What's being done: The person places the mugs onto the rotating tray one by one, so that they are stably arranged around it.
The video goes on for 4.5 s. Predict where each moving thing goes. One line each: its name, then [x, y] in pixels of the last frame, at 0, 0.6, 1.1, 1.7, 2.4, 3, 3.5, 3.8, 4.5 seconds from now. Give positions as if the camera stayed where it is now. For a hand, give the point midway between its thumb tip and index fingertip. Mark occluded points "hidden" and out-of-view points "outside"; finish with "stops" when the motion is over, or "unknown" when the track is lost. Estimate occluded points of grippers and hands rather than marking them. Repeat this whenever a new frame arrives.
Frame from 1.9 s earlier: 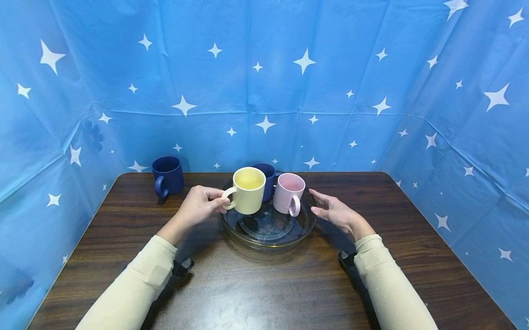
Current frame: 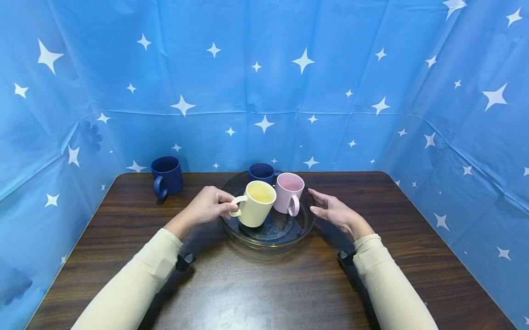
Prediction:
yellow mug: [257, 204] [258, 208] [259, 208] [263, 208] [273, 211] [277, 212] [279, 212] [280, 212] [283, 209]
left hand: [235, 206] [236, 207] [235, 207] [237, 210] [243, 212] [247, 212] [250, 212] [252, 213] [245, 205]

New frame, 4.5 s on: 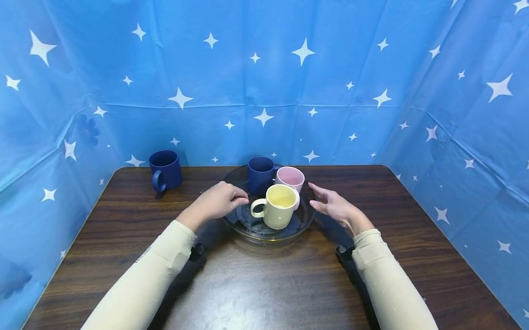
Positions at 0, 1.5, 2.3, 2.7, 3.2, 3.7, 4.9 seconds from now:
left hand: [244, 199] [218, 191] [219, 200] [220, 201] [219, 200] [217, 195] [219, 191]

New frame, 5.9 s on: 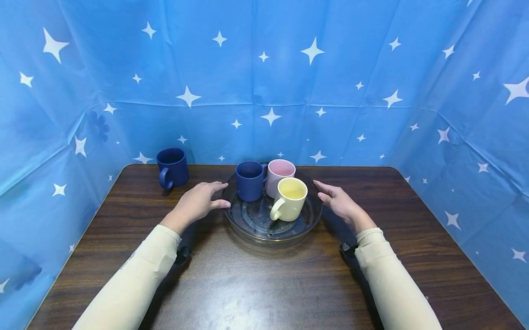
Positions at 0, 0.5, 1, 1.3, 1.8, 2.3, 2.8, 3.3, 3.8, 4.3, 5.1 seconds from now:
left hand: [226, 192] [227, 197] [227, 203] [228, 205] [227, 210] [228, 212] [226, 210] [219, 201] [222, 196] [224, 198] [214, 192]

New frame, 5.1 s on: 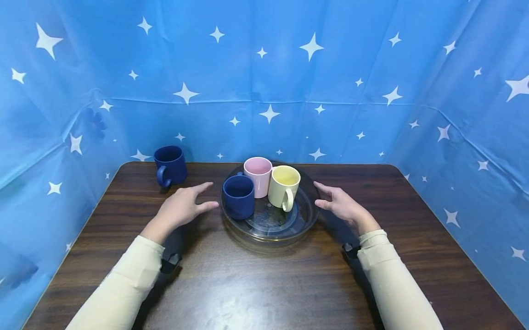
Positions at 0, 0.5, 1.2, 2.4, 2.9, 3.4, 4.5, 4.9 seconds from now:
dark blue mug: [170, 165] [170, 165] [171, 165] [172, 166] [182, 164] [196, 166] [224, 170] [238, 177]
left hand: [212, 190] [164, 174] [168, 174] [162, 178] [167, 177] [176, 178] [198, 182] [210, 186]

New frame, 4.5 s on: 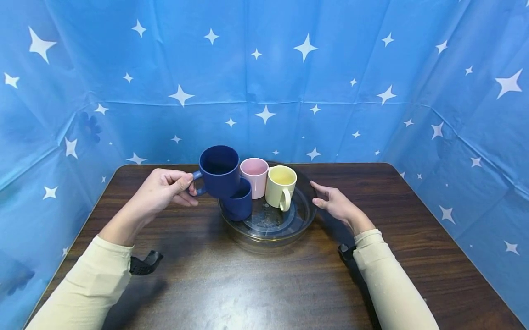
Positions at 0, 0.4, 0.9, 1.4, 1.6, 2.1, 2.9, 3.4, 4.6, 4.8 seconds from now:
dark blue mug: [220, 171] [234, 177] [246, 183] [257, 189] [260, 191] [269, 196] [269, 202] [269, 205] [268, 209] [268, 210]
left hand: [195, 183] [206, 187] [219, 190] [228, 195] [232, 196] [242, 200] [244, 205] [246, 207] [247, 209] [243, 211]

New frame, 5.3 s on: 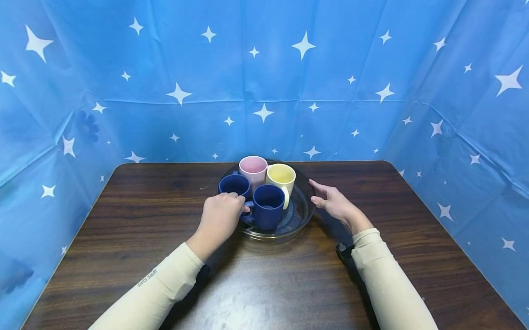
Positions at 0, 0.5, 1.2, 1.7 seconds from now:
left hand: [242, 204] [259, 202] stops

